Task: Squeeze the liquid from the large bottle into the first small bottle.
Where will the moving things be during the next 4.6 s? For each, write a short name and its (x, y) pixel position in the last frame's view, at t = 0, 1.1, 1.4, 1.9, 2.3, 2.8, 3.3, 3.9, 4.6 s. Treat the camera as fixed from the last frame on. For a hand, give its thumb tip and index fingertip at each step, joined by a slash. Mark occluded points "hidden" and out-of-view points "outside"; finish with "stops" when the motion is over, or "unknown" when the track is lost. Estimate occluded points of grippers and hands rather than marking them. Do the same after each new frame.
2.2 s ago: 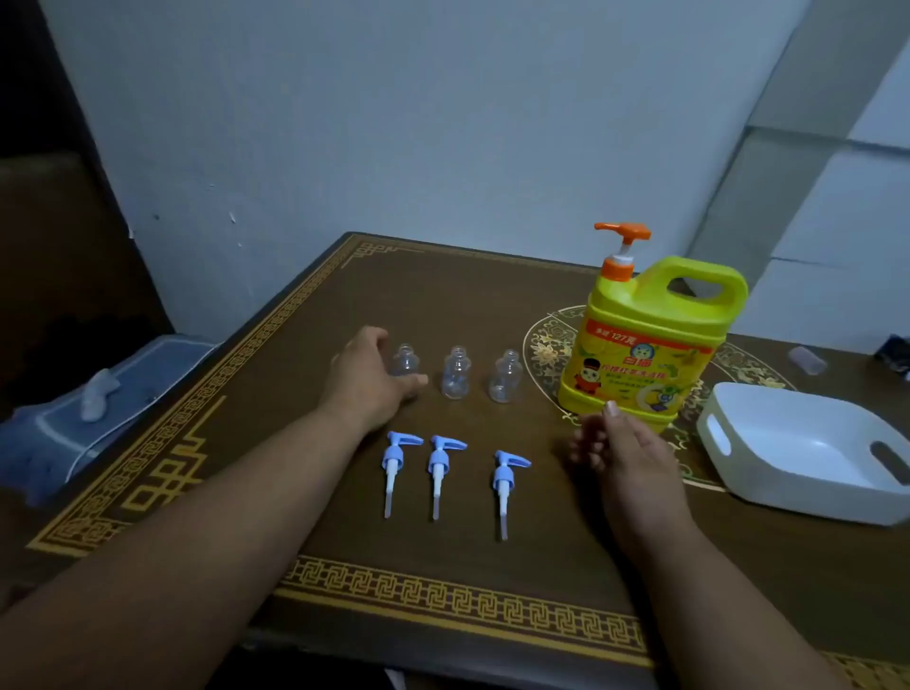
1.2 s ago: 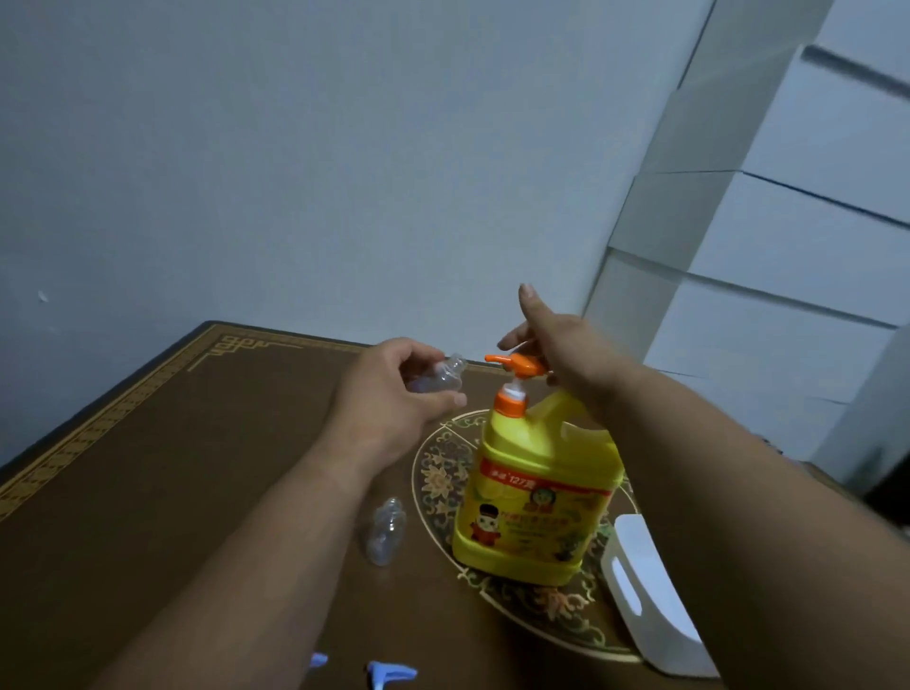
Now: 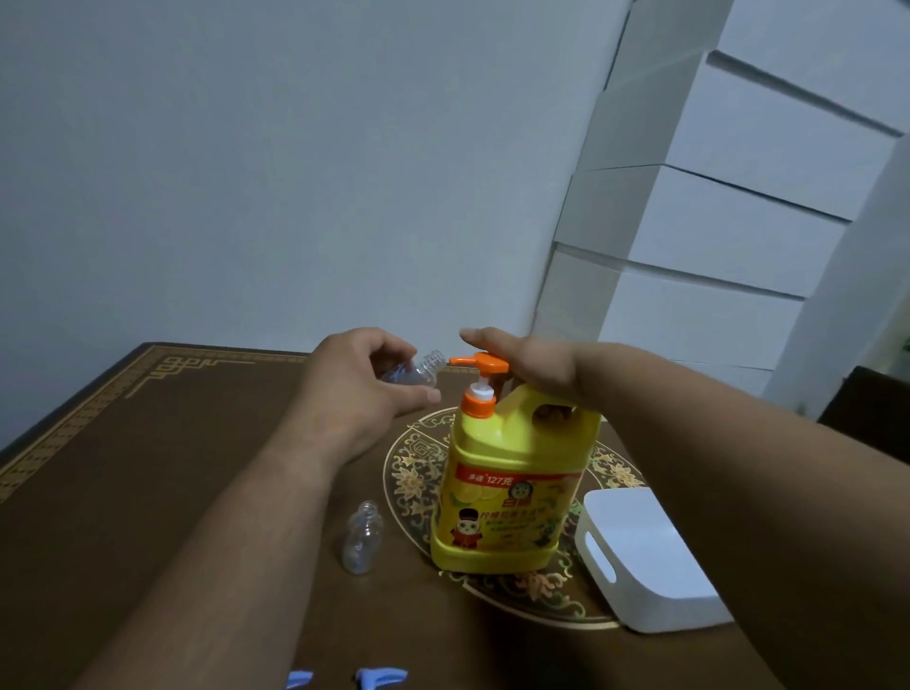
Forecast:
left hand: (441, 398)/(413, 358) (444, 398)/(426, 348) (464, 398)/(443, 349) (471, 394)/(444, 345) (469, 399)/(444, 349) (467, 400)/(446, 347) (471, 396)/(445, 346) (472, 395)/(445, 343) (465, 401)/(446, 350)
right hand: (462, 333)/(486, 394) (472, 333)/(488, 377) (471, 341)/(471, 372) (471, 332)/(482, 378) (469, 332)/(480, 378) (465, 340)/(479, 378) (473, 339)/(486, 401) (481, 351)/(488, 382) (491, 369)/(507, 423)

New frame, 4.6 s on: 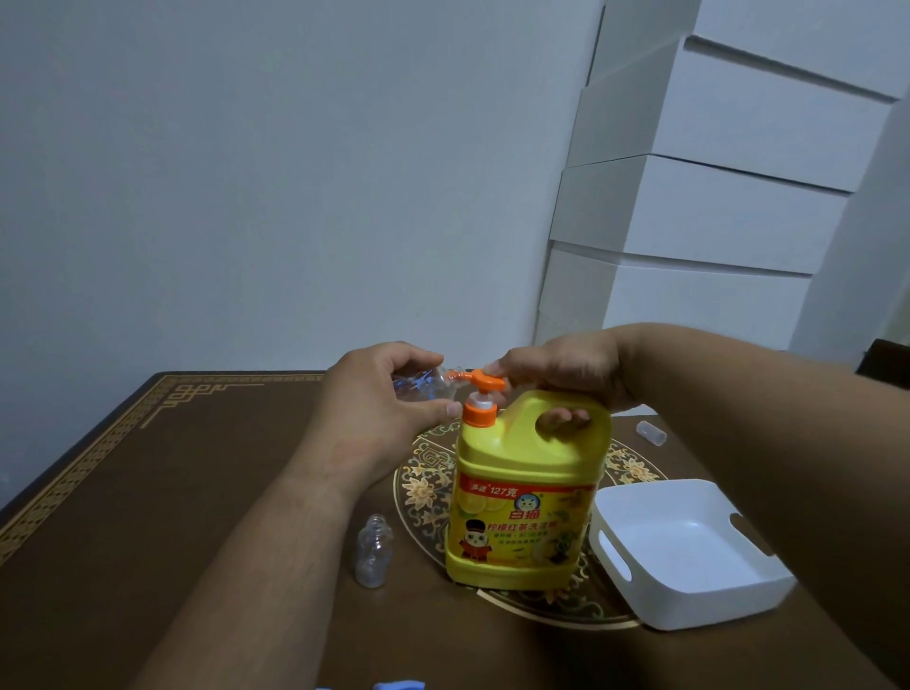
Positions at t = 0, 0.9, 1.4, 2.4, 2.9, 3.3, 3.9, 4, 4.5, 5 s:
right hand: (486, 374)/(505, 427) (479, 363)/(507, 412) (484, 360)/(516, 406) (481, 358)/(521, 397) (481, 357)/(518, 396) (478, 367)/(499, 390) (478, 355)/(506, 400) (478, 347)/(506, 399) (477, 353)/(498, 404) (478, 358)/(499, 402)

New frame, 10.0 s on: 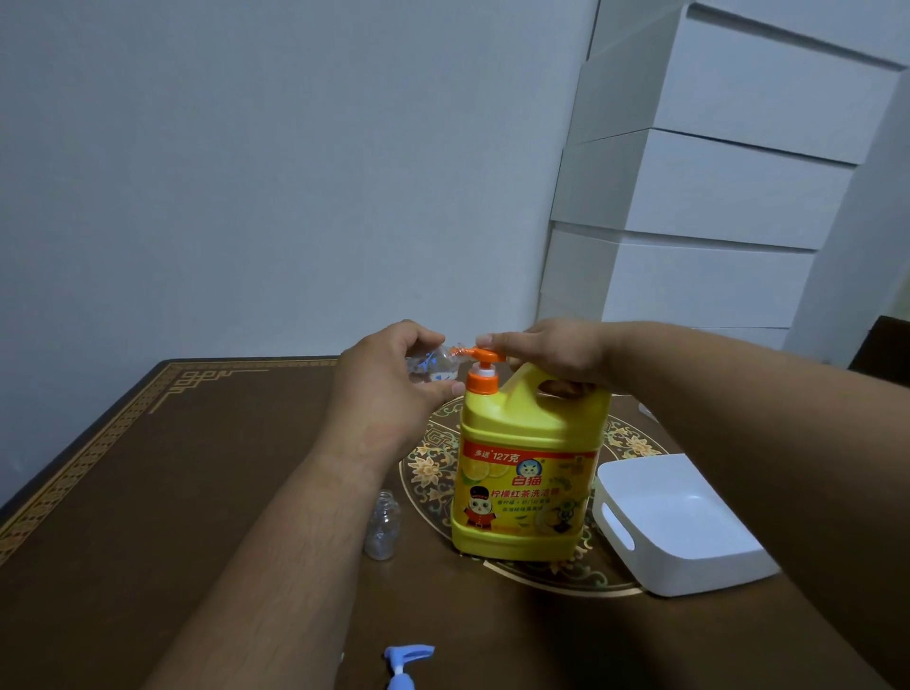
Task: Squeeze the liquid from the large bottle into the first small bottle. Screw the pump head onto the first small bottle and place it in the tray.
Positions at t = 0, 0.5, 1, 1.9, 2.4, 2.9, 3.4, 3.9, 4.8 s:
small clear plastic bottle: (435, 366) (433, 358) (434, 359) (432, 357) (430, 359) (433, 366) (432, 364) (426, 358) (229, 522)
large yellow detergent bottle with orange pump: (528, 461) (527, 460) (527, 460) (528, 460) (528, 463) (528, 461) (528, 462) (528, 460) (519, 480)
left hand: (464, 385)/(439, 341) (464, 379)/(440, 332) (466, 378)/(442, 332) (465, 377)/(439, 331) (466, 381)/(438, 334) (462, 387)/(439, 342) (463, 385)/(439, 339) (457, 375)/(427, 339) (265, 539)/(225, 502)
right hand: (476, 336)/(505, 369) (476, 327)/(518, 376) (476, 326)/(512, 377) (478, 327)/(516, 377) (481, 326)/(508, 378) (477, 339)/(508, 373) (479, 337)/(509, 374) (490, 308)/(516, 371) (438, 390)/(465, 412)

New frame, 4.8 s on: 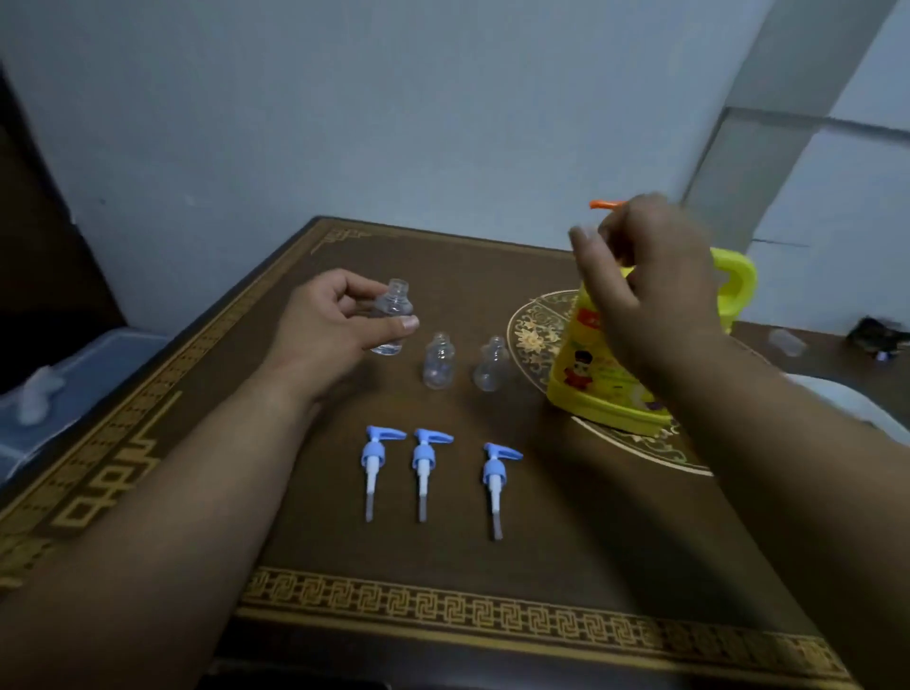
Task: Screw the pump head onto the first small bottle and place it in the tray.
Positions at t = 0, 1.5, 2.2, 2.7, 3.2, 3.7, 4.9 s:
small clear plastic bottle: (390, 316) (378, 337) (430, 363) stops
blue pump head with tube: (373, 462) (446, 315) (478, 289) (437, 323) stops
left hand: (414, 334)/(387, 302) (404, 347)/(374, 318) (438, 394)/(424, 351) (438, 382)/(421, 342) (438, 385)/(412, 331) stops
right hand: (586, 225)/(603, 255) (448, 301)/(449, 324) (490, 286)/(485, 287) (440, 328)/(436, 327) (438, 334)/(445, 342) (438, 334)/(436, 336) (434, 337)/(442, 332)

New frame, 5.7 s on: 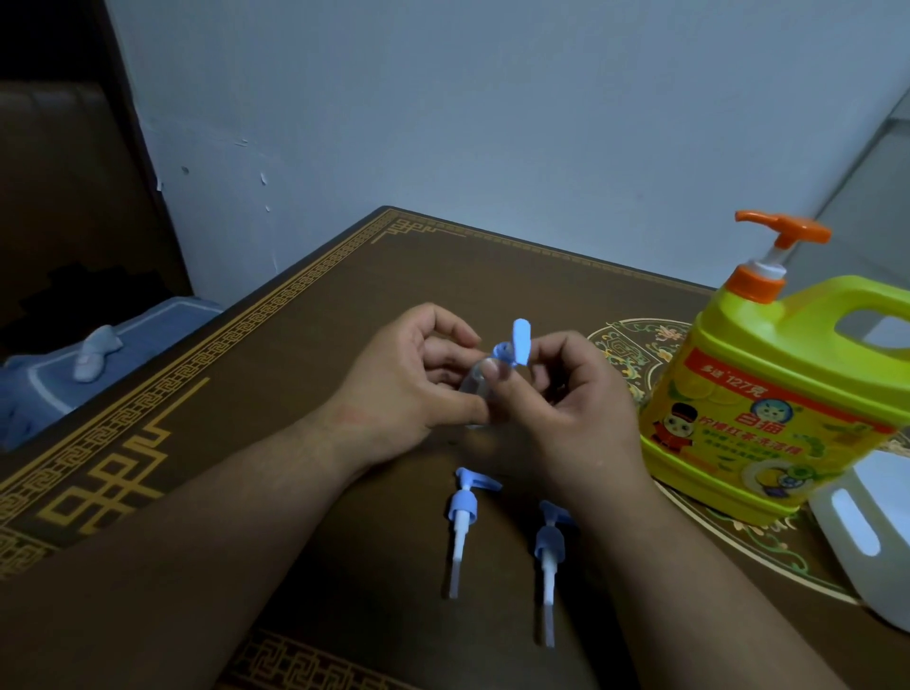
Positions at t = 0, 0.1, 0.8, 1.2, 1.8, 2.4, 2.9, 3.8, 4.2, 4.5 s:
small clear plastic bottle: (479, 387) (480, 386) (481, 383) (485, 390) (527, 406) outside outside (895, 502) outside hidden
blue pump head with tube: (506, 353) (507, 350) (505, 348) (512, 351) (557, 367) outside outside outside outside hidden
left hand: (483, 419)/(469, 348) (483, 416)/(470, 347) (486, 419)/(469, 346) (488, 423)/(468, 354) (536, 437)/(527, 370) outside outside/(842, 546) (909, 590)/(833, 536) (870, 542)/(817, 509) (677, 373)/(644, 355)
right hand: (493, 369)/(509, 364) (497, 365)/(502, 343) (494, 363)/(500, 356) (494, 361)/(512, 367) (533, 373)/(561, 394) outside outside outside outside outside

